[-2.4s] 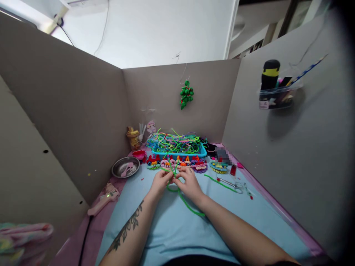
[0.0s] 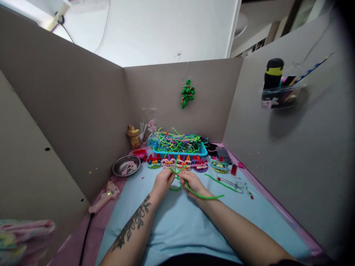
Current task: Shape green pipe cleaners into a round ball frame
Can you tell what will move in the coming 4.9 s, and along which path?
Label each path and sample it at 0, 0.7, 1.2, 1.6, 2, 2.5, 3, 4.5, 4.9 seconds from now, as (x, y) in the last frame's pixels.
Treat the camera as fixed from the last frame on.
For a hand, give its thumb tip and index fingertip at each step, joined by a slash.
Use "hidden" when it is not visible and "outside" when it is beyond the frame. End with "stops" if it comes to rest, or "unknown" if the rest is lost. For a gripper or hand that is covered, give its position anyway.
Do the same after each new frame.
green pipe cleaner star frame: (176, 174) (174, 175) (178, 173) (179, 175) (182, 171) (183, 167) (176, 175) (171, 168) (175, 172)
left hand: (175, 175)/(177, 177) (174, 171)/(172, 175) (178, 174)/(176, 175) (182, 183)/(176, 176) (173, 177)/(173, 179) (165, 166)/(164, 162) (176, 175)/(173, 180) (171, 168)/(171, 173) (175, 171)/(172, 177)
right hand: (179, 175)/(182, 180) (174, 181)/(175, 184) (177, 173)/(180, 178) (178, 176)/(183, 179) (184, 171)/(188, 176) (184, 168)/(188, 174) (178, 179)/(178, 174) (186, 165)/(181, 166) (175, 180)/(178, 182)

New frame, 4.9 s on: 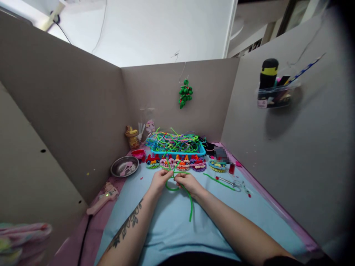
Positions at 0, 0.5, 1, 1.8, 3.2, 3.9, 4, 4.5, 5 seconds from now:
green pipe cleaner star frame: (174, 172) (173, 174) (176, 171) (178, 178) (175, 174) stops
left hand: (174, 171)/(171, 177) (172, 171)/(171, 177) (169, 168)/(172, 169) (178, 182)/(178, 180) (175, 173)/(172, 177) (172, 172)/(172, 175) (173, 173)/(173, 175) (174, 174)/(177, 176) (173, 171)/(171, 176)
right hand: (174, 180)/(177, 182) (172, 178)/(172, 178) (177, 174)/(178, 178) (180, 180)/(182, 180) (175, 176)/(177, 178) (174, 176)/(174, 176) (175, 176)/(176, 177) (177, 176)/(178, 180) (178, 174)/(176, 176)

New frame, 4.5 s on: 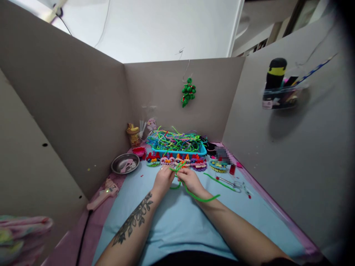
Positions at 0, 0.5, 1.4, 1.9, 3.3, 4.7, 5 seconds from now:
green pipe cleaner star frame: (176, 171) (175, 170) (177, 173) (182, 167) (183, 167) (179, 173) (181, 170)
left hand: (175, 173)/(177, 174) (173, 170)/(171, 175) (178, 174)/(175, 179) (182, 182)/(178, 177) (173, 171)/(173, 174) (169, 169)/(170, 171) (170, 168)/(169, 172)
right hand: (178, 174)/(179, 178) (178, 172)/(177, 175) (178, 174)/(180, 177) (184, 166)/(187, 171) (184, 167)/(187, 173) (179, 175)/(184, 178) (181, 170)/(185, 174)

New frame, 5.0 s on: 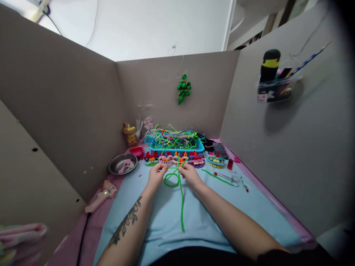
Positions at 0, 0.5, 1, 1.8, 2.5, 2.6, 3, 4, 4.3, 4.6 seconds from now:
green pipe cleaner star frame: (178, 168) (180, 167) (182, 169) (186, 163) (187, 164) (187, 162) (181, 164) (162, 164) (162, 165) (164, 168)
left hand: (167, 166)/(167, 170) (180, 172)/(179, 173) (178, 178)/(178, 181) (182, 180)/(180, 182) (182, 180)/(180, 184) (182, 180)/(180, 184) (171, 167)/(171, 165) (162, 165)/(162, 166) (162, 165)/(162, 165) (164, 168)/(165, 170)
right hand: (178, 168)/(183, 172) (181, 162)/(184, 167) (181, 166)/(184, 168) (186, 161)/(190, 166) (186, 162)/(191, 165) (186, 162)/(191, 165) (181, 164)/(185, 168) (184, 162)/(178, 169) (178, 173)/(176, 174) (182, 174)/(179, 176)

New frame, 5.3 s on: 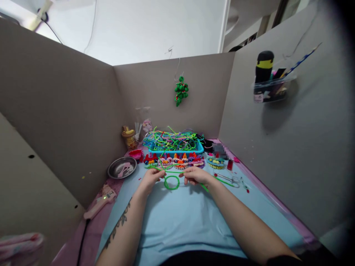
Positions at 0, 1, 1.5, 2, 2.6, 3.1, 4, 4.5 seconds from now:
green pipe cleaner star frame: (165, 171) (156, 165) (157, 164) (159, 165) (161, 167) (161, 165) (161, 167) (168, 169)
small metal scissors: (230, 180) (229, 178) (221, 166) (179, 182) (181, 181) (182, 180) (182, 180) (178, 185)
left hand: (165, 171)/(166, 174) (155, 163)/(156, 166) (157, 163)/(158, 167) (158, 165)/(159, 168) (162, 168)/(163, 171) (158, 165)/(163, 170) (152, 166)/(147, 160) (168, 173)/(170, 171)
right hand: (183, 176)/(179, 177) (236, 181)/(233, 181) (222, 167)/(228, 173) (177, 185)/(177, 190) (178, 185)/(178, 189) (179, 183)/(180, 187) (180, 185)/(180, 186) (176, 192)/(182, 192)

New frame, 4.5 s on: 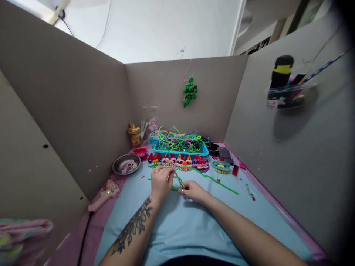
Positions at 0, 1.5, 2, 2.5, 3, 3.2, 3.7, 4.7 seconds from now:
green pipe cleaner star frame: (173, 169) (171, 166) (163, 169) (163, 168) (163, 168) (161, 167) (163, 169) (165, 168)
small metal scissors: (181, 185) (184, 183) (219, 169) (214, 187) (209, 189) stops
short green pipe cleaner offcut: hidden hidden (179, 180) (179, 180) (177, 180) (191, 169) (215, 179) hidden
left hand: (172, 173)/(174, 171) (172, 173)/(174, 174) (166, 168)/(167, 167) (165, 168)/(165, 167) (165, 168)/(166, 168) (165, 168)/(165, 167) (167, 168)/(167, 168) (168, 169)/(170, 168)
right hand: (179, 192)/(185, 193) (182, 190)/(186, 193) (213, 172)/(214, 175) (219, 190)/(216, 193) (184, 180)/(183, 181) (199, 171)/(197, 173) (231, 186)/(227, 182) (195, 176)/(197, 175)

